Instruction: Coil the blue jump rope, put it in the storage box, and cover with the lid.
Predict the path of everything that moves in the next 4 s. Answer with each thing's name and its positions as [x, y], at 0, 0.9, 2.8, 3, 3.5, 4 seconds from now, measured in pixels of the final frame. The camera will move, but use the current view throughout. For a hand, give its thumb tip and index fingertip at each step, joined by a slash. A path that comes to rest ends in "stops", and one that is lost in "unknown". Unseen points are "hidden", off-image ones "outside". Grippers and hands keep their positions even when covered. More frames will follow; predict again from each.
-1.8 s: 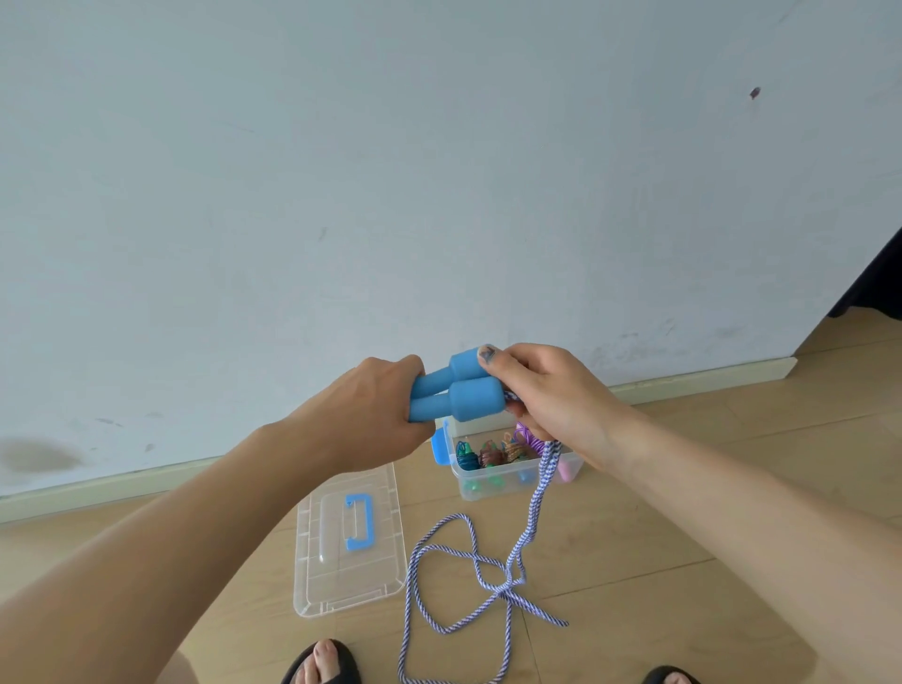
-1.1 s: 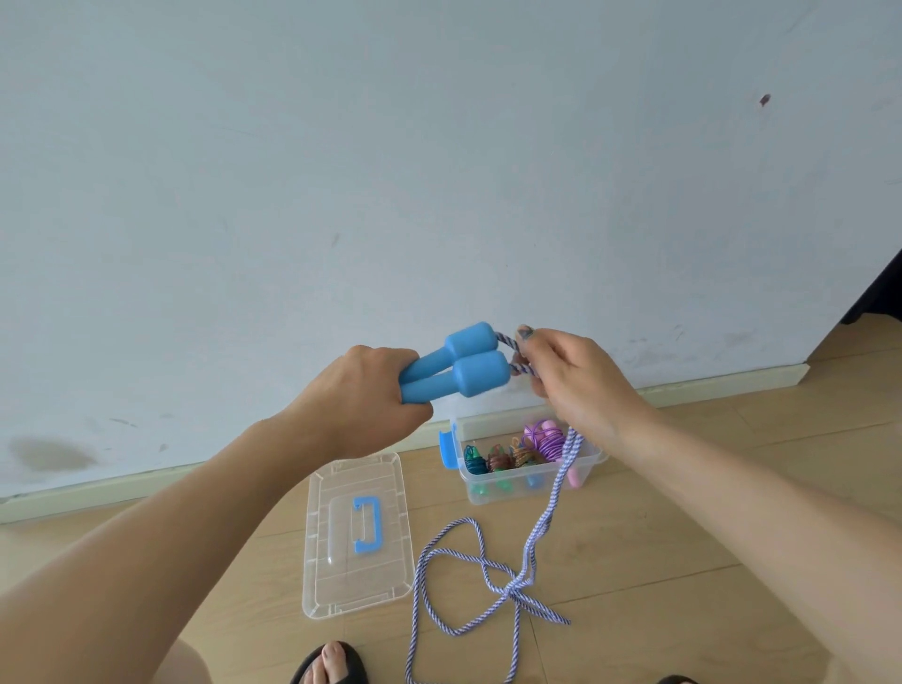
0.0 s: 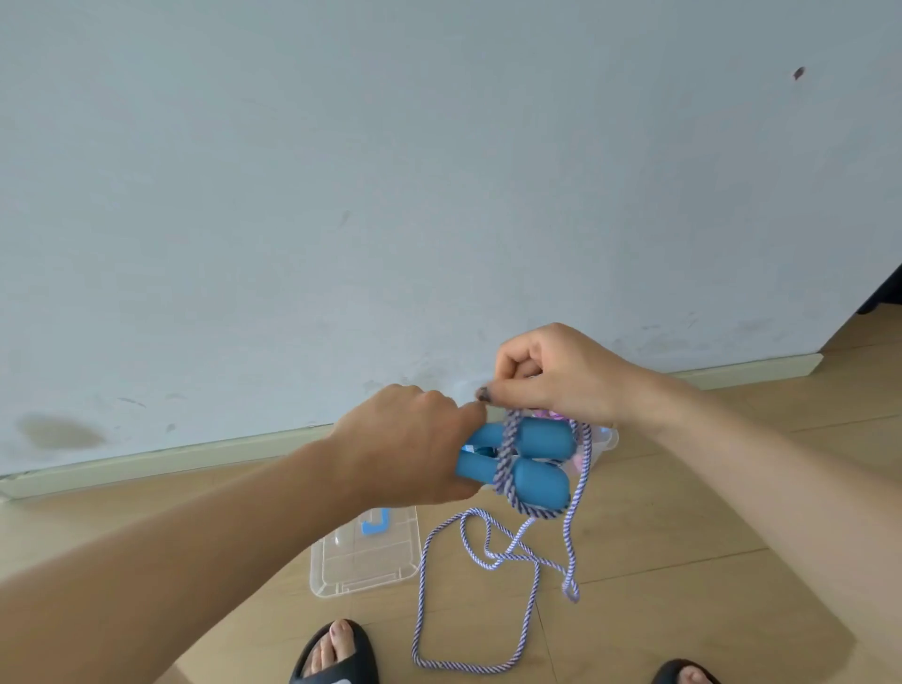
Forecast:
blue-handled striped jump rope: [505, 460] [464, 428] [466, 360] [451, 415] [509, 443] [481, 392]
left hand: [485, 459]/[459, 423] [409, 418]/[416, 406] [447, 384]/[422, 348] [417, 417]/[405, 384] [477, 461]/[471, 391] [476, 432]/[450, 358]
right hand: [477, 394]/[509, 400] [448, 374]/[523, 396] [469, 416]/[474, 462] [424, 466]/[472, 514] [460, 339]/[534, 359] [493, 437]/[500, 455]

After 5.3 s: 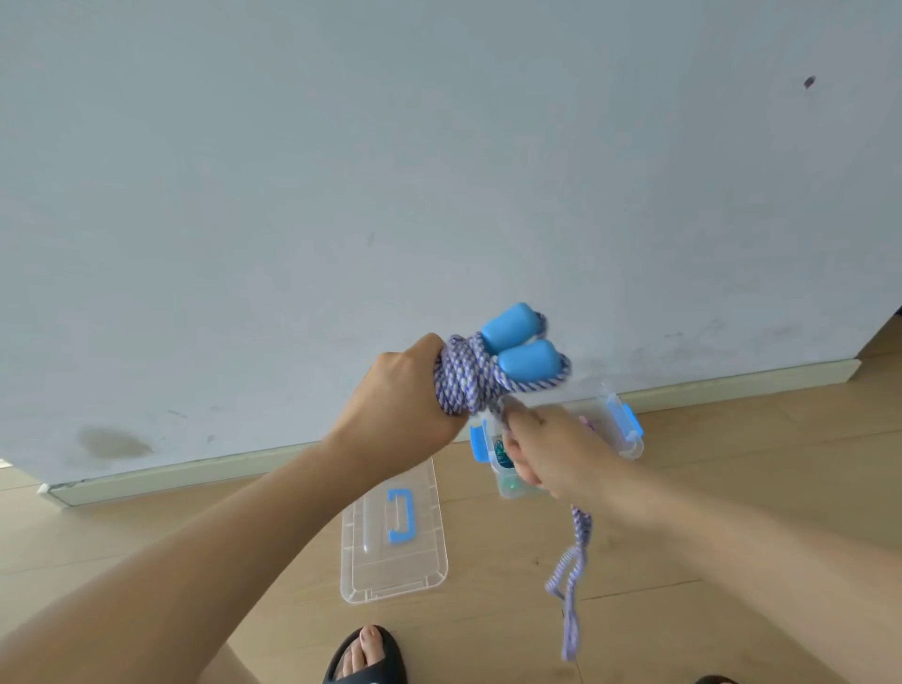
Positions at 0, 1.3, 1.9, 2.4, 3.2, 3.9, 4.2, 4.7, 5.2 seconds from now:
blue-handled striped jump rope: [469, 372] [448, 375] [512, 459] [518, 457] [502, 440] [479, 386] [483, 386] [490, 376] [489, 386]
left hand: [457, 391]/[440, 380] [427, 402]/[420, 397] [467, 466]/[466, 440] [489, 469]/[482, 442] [480, 461]/[464, 438] [451, 410]/[437, 401] [471, 409]/[444, 386] [523, 419]/[462, 386] [498, 326]/[486, 324]
right hand: [500, 414]/[513, 451] [484, 429]/[520, 485] [487, 356]/[560, 372] [487, 366]/[541, 402] [505, 391]/[530, 415] [529, 418]/[524, 435] [534, 421]/[526, 425] [535, 354]/[545, 413] [528, 350]/[548, 400]

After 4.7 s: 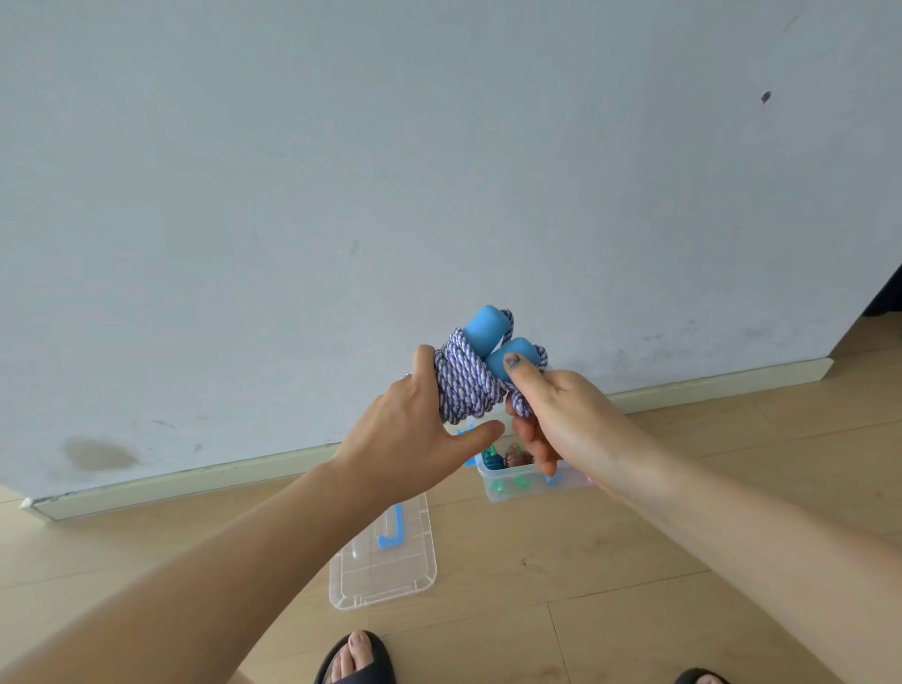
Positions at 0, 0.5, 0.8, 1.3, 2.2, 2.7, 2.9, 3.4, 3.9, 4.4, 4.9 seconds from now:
blue-handled striped jump rope: [467, 377] [465, 385] [466, 384] [449, 378] [440, 382] [450, 360] [451, 359] [453, 358] [445, 359] [452, 349] [463, 351]
left hand: [498, 417]/[441, 386] [471, 328]/[462, 327] [491, 326]/[483, 346] [481, 336]/[463, 346] [477, 342]/[451, 350] [491, 345]/[452, 336] [492, 348]/[452, 334] [492, 348]/[453, 336] [477, 331]/[446, 336] [472, 321]/[444, 326] [475, 318]/[436, 290]
right hand: [508, 354]/[518, 411] [501, 350]/[519, 398] [502, 352]/[522, 403] [516, 361]/[506, 379] [502, 371]/[486, 356] [499, 351]/[487, 341] [502, 354]/[497, 346] [500, 366]/[503, 353] [496, 345]/[492, 342] [483, 344]/[506, 336] [496, 341]/[515, 332]

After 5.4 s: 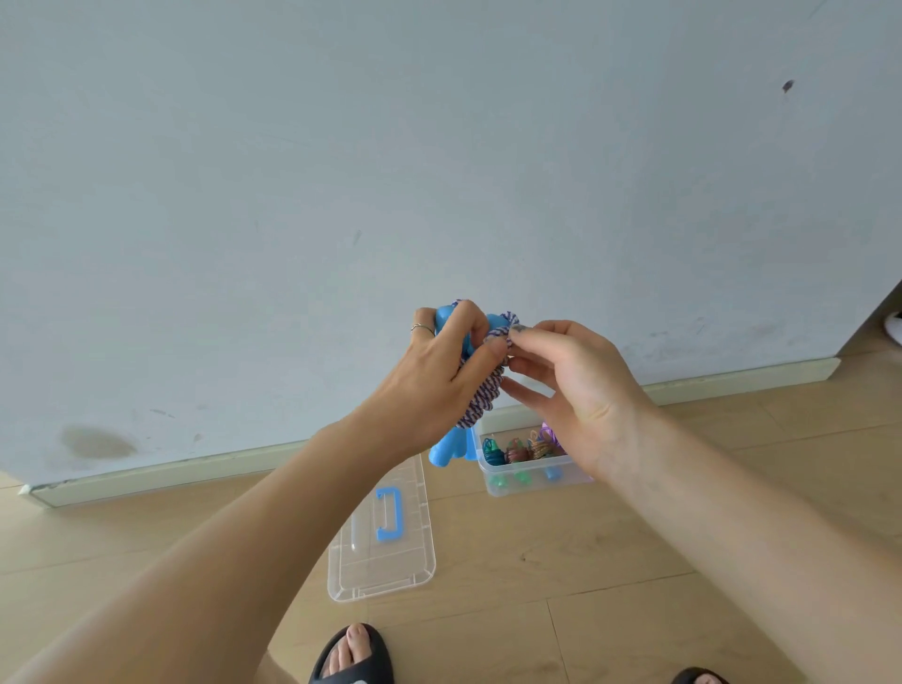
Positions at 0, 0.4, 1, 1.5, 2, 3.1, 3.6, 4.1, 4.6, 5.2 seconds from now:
blue-handled striped jump rope: [476, 382] [481, 381] [488, 380] [545, 366] [529, 413] [506, 440] stops
clear plastic lid with blue handle: [381, 522] [381, 522] [381, 522] [381, 522] [381, 522] [389, 494] [488, 402] [543, 421] [544, 428] [543, 429]
left hand: [500, 336]/[481, 347] [487, 333]/[481, 347] [495, 334]/[479, 349] [545, 318]/[536, 331] [496, 372]/[498, 380] [387, 479]/[362, 477] [473, 415]/[497, 403] [490, 434]/[464, 425] [484, 433]/[474, 432] [483, 434]/[476, 437]
right hand: [509, 334]/[523, 334] [522, 342]/[530, 329] [530, 344]/[519, 335] [536, 325]/[515, 336] [524, 384]/[524, 398] [432, 409]/[432, 432] [551, 360]/[542, 365] [615, 410]/[615, 426] [616, 421]/[614, 424] [612, 418]/[618, 405]

